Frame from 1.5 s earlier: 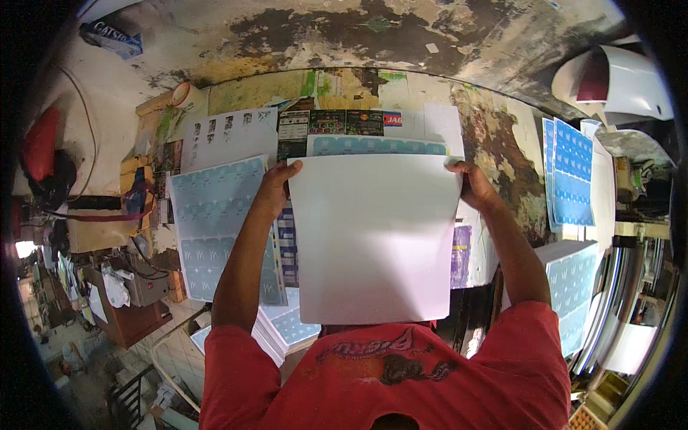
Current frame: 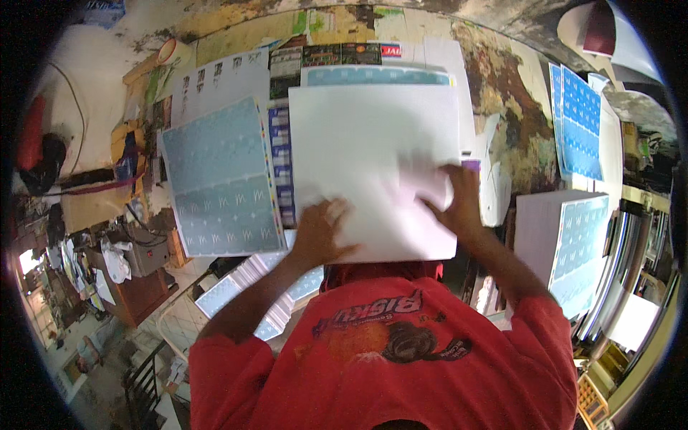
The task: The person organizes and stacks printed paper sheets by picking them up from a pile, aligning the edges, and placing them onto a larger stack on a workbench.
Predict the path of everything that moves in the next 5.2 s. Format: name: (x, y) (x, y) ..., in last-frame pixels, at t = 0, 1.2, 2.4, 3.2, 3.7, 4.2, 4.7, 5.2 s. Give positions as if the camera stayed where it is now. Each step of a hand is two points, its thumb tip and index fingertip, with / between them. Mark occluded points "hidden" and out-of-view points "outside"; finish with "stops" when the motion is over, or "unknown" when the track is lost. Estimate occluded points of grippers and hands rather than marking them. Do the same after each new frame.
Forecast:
batch of teal printed sheets with white backs: (374, 172) (378, 115) (369, 116) (373, 167) (375, 172) (373, 166) (360, 162) (207, 186)
left hand: (354, 233)/(343, 202) (363, 165)/(338, 173) (367, 160)/(328, 168) (315, 93)/(297, 105) (317, 104)/(309, 102) (318, 118)/(309, 101) (288, 181)/(278, 188) (150, 196)/(137, 194)
right hand: (419, 201)/(437, 168) (393, 164)/(416, 166) (412, 159)/(445, 155) (435, 88)/(438, 95) (428, 99)/(426, 95) (430, 118)/(424, 86) (433, 149)/(435, 139) (254, 156)/(274, 149)

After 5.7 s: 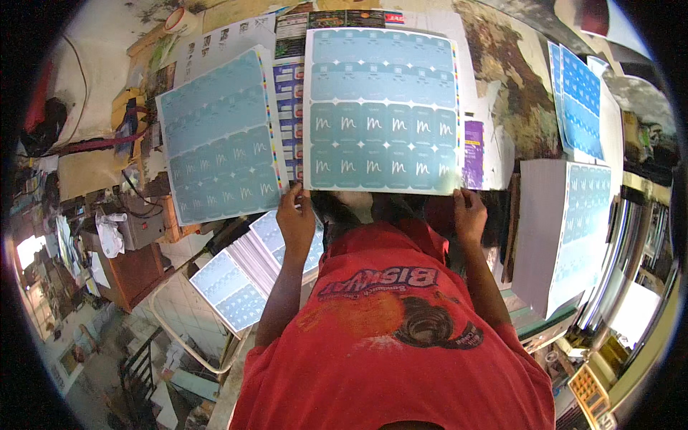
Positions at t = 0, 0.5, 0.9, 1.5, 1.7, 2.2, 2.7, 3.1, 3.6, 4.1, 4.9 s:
batch of teal printed sheets with white backs: (382, 110) (383, 99) (386, 106) (390, 103) (390, 100) (382, 110) (386, 112) (385, 110) (390, 114) (387, 147) (384, 152)
left hand: (306, 192)/(297, 186) (306, 176)/(300, 177) (310, 193)/(305, 187) (372, 197)/(374, 184) (375, 181)/(370, 165) (374, 177)/(356, 170) (375, 194)/(358, 177) (314, 197)/(306, 184) (306, 37)/(303, 44) (335, 71)/(322, 68) (329, 68)/(321, 57)
right hand: (459, 190)/(464, 190) (460, 176)/(460, 176) (459, 196)/(459, 189) (403, 198)/(417, 178) (413, 180)/(424, 165) (404, 175)/(416, 171) (408, 191)/(420, 180) (469, 195)/(475, 184) (492, 50)/(481, 45) (453, 78)/(440, 72) (435, 73)/(434, 55)

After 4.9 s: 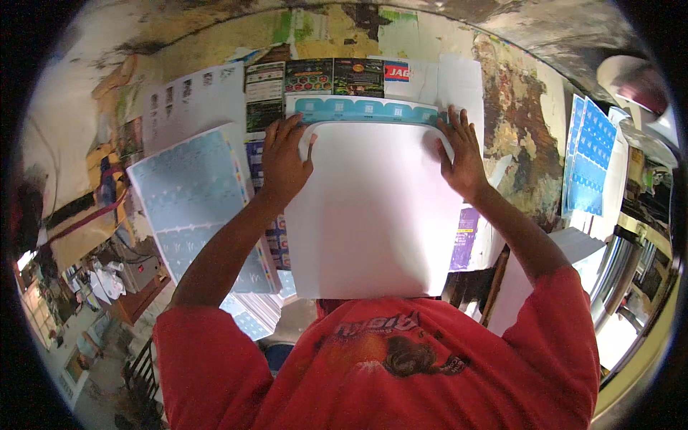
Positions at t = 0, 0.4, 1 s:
batch of teal printed sheets with white backs: (373, 210) (372, 212) (372, 230)
left hand: (312, 139)/(303, 123) (361, 286)/(355, 260) (349, 286)/(345, 277)
right hand: (439, 144)/(441, 118) (400, 267)/(412, 243) (404, 282)/(409, 275)

